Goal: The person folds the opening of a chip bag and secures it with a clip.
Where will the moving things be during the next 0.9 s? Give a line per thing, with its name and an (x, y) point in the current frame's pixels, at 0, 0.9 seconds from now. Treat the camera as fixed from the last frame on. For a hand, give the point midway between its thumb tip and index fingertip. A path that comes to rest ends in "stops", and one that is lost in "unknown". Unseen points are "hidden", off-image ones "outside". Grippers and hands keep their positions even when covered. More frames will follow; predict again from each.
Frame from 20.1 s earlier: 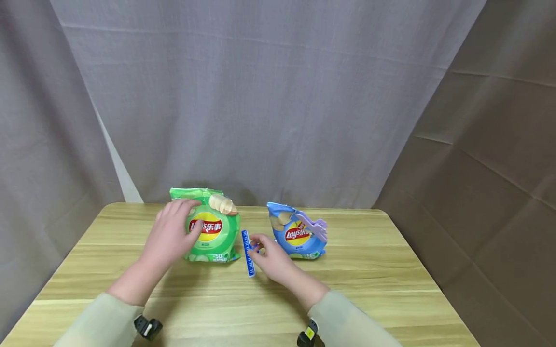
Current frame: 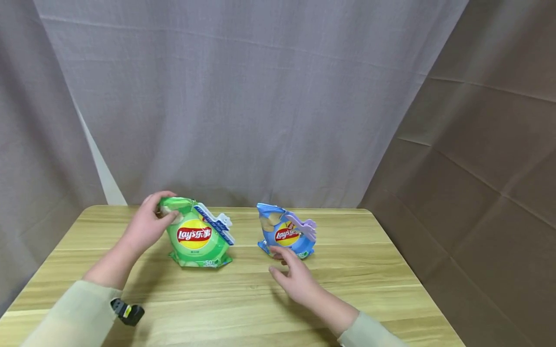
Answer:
left hand: (186, 202) (190, 222)
right hand: (280, 256) (293, 264)

